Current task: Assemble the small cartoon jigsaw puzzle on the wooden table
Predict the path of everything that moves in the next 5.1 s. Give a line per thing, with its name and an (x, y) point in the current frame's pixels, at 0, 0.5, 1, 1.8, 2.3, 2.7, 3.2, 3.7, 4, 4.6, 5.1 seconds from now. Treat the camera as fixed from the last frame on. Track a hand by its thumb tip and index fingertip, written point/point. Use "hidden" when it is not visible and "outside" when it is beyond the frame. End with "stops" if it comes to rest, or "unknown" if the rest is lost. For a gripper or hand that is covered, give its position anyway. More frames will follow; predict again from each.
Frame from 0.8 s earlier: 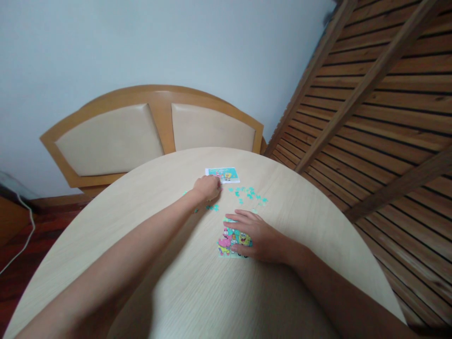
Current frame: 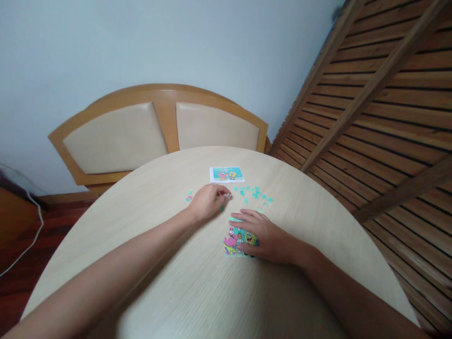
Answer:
teal patterned puzzle piece: (230, 197) (222, 226) (224, 230) (219, 234) (221, 248) (222, 251) (222, 250) (221, 250) (221, 250) (222, 250) (222, 231)
left hand: (225, 197)/(230, 198) (221, 223)/(227, 223) (225, 229)/(230, 232) (216, 231)/(223, 232) (219, 245)/(221, 250) (220, 248)/(221, 254) (219, 246)/(220, 252) (216, 254)/(219, 248) (219, 255)/(222, 249) (218, 255)/(219, 251) (220, 231)/(229, 232)

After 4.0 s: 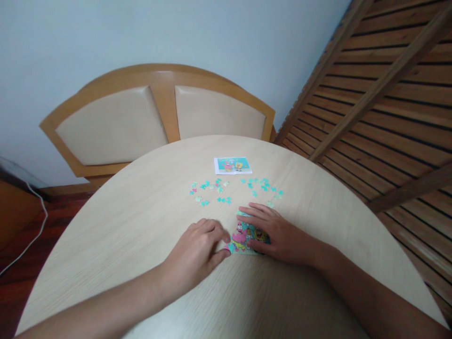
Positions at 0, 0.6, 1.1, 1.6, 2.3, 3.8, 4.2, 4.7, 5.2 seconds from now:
partly assembled cartoon puzzle: (250, 235) (250, 235) (250, 235) (250, 235) (250, 235) (248, 237) (247, 242) stops
teal patterned puzzle piece: (231, 248) (231, 247) (231, 228) (229, 225) (236, 223) (237, 224) (232, 225) stops
left hand: (227, 251)/(230, 245) (226, 250)/(227, 247) (228, 226)/(237, 227) (226, 219)/(232, 223) (236, 223)/(235, 223) (233, 223)/(238, 222) (230, 221)/(234, 222) (231, 223)/(234, 226) (230, 223)/(235, 226)
right hand: (246, 245)/(236, 220) (244, 245)/(236, 220) (243, 247)/(235, 220) (240, 241)/(234, 221) (240, 221)/(237, 222) (241, 232)/(239, 232) (240, 239)/(239, 239) stops

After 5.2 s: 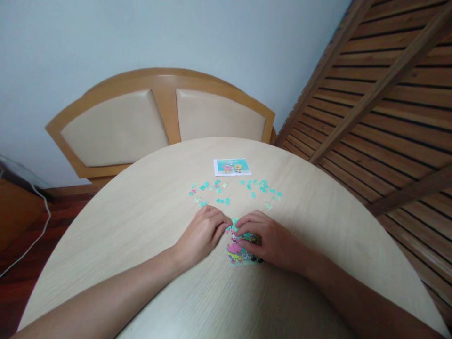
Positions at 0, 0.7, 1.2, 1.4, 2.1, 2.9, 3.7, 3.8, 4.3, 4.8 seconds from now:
partly assembled cartoon puzzle: (244, 246) (244, 246) (244, 246) (244, 246) (245, 243) (247, 230) stops
teal patterned puzzle piece: (229, 230) (229, 229) (226, 231) (227, 231) (227, 228) (230, 218) stops
pink and teal puzzle piece: (216, 186) (216, 186) (216, 186) (216, 186) (216, 186) (215, 186) (217, 204) (224, 212) (226, 224) (221, 225)
left hand: (229, 224)/(233, 228) (224, 229)/(224, 232) (225, 234)/(229, 233) (226, 234)/(230, 233) (226, 230)/(230, 227) (214, 186)/(218, 186) (215, 205)/(221, 207) (222, 210)/(226, 214) (226, 223)/(233, 225) (225, 226)/(225, 229)
right hand: (238, 242)/(234, 239) (238, 242)/(236, 239) (238, 243)/(236, 240) (238, 243)/(236, 239) (241, 271)/(232, 232) (240, 247)/(233, 219) (242, 247)/(234, 220) (242, 248)/(234, 220) (241, 252)/(233, 221) (242, 253)/(235, 223)

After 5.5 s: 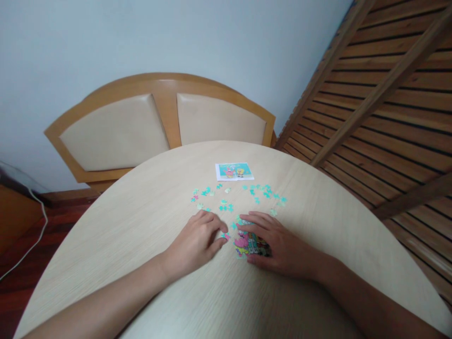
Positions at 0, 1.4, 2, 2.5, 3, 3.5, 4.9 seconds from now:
mostly pink puzzle piece: (196, 197) (196, 197) (194, 199) (197, 198) (228, 227) (234, 234) (234, 235)
left hand: (224, 239)/(227, 234) (229, 237)/(230, 233) (195, 199)/(190, 199) (196, 198)/(196, 199) (226, 223)/(233, 224) (234, 233)/(236, 235) (233, 238)/(235, 234)

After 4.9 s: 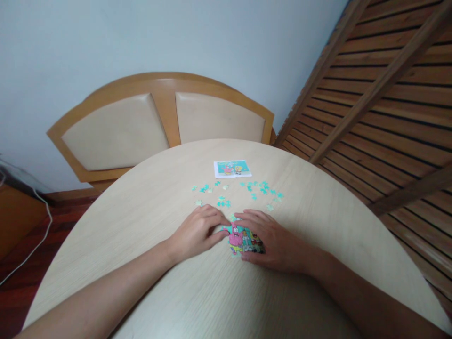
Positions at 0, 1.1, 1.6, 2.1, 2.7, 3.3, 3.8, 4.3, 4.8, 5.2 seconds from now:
left hand: (230, 232)/(233, 228) (223, 233)/(227, 232) (225, 233)/(225, 231) (231, 233)/(228, 232) (230, 231)/(229, 233) (235, 248)/(233, 230) (227, 236)/(232, 231) (227, 235)/(237, 218) (228, 245)/(241, 221) (226, 224)/(226, 203)
right hand: (242, 260)/(232, 223) (243, 256)/(233, 230) (243, 255)/(233, 230) (243, 255)/(232, 228) (243, 255)/(232, 229) (243, 249)/(234, 222) (245, 244)/(239, 214) (274, 207)/(271, 206) (274, 209)/(270, 209) (278, 207)/(272, 205)

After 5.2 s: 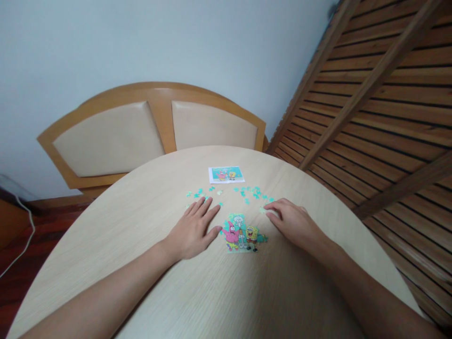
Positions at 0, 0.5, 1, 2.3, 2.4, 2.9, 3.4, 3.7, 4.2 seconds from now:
turquoise puzzle piece: (271, 200) (271, 200) (271, 200) (270, 199) (270, 201) (269, 210) (268, 206) stops
left hand: (220, 229)/(220, 208) (198, 212)/(197, 201) (205, 214)/(199, 197) (227, 268)/(244, 241) (228, 267)/(243, 241) (229, 256)/(239, 244) (201, 213)/(201, 210) (206, 208)/(204, 206) (205, 212)/(207, 212)
right hand: (270, 211)/(265, 209) (271, 208)/(269, 203) (273, 205)/(271, 195) (272, 201)/(270, 197) (272, 203)/(270, 200) (270, 209)/(273, 211) (269, 207)/(268, 205) stops

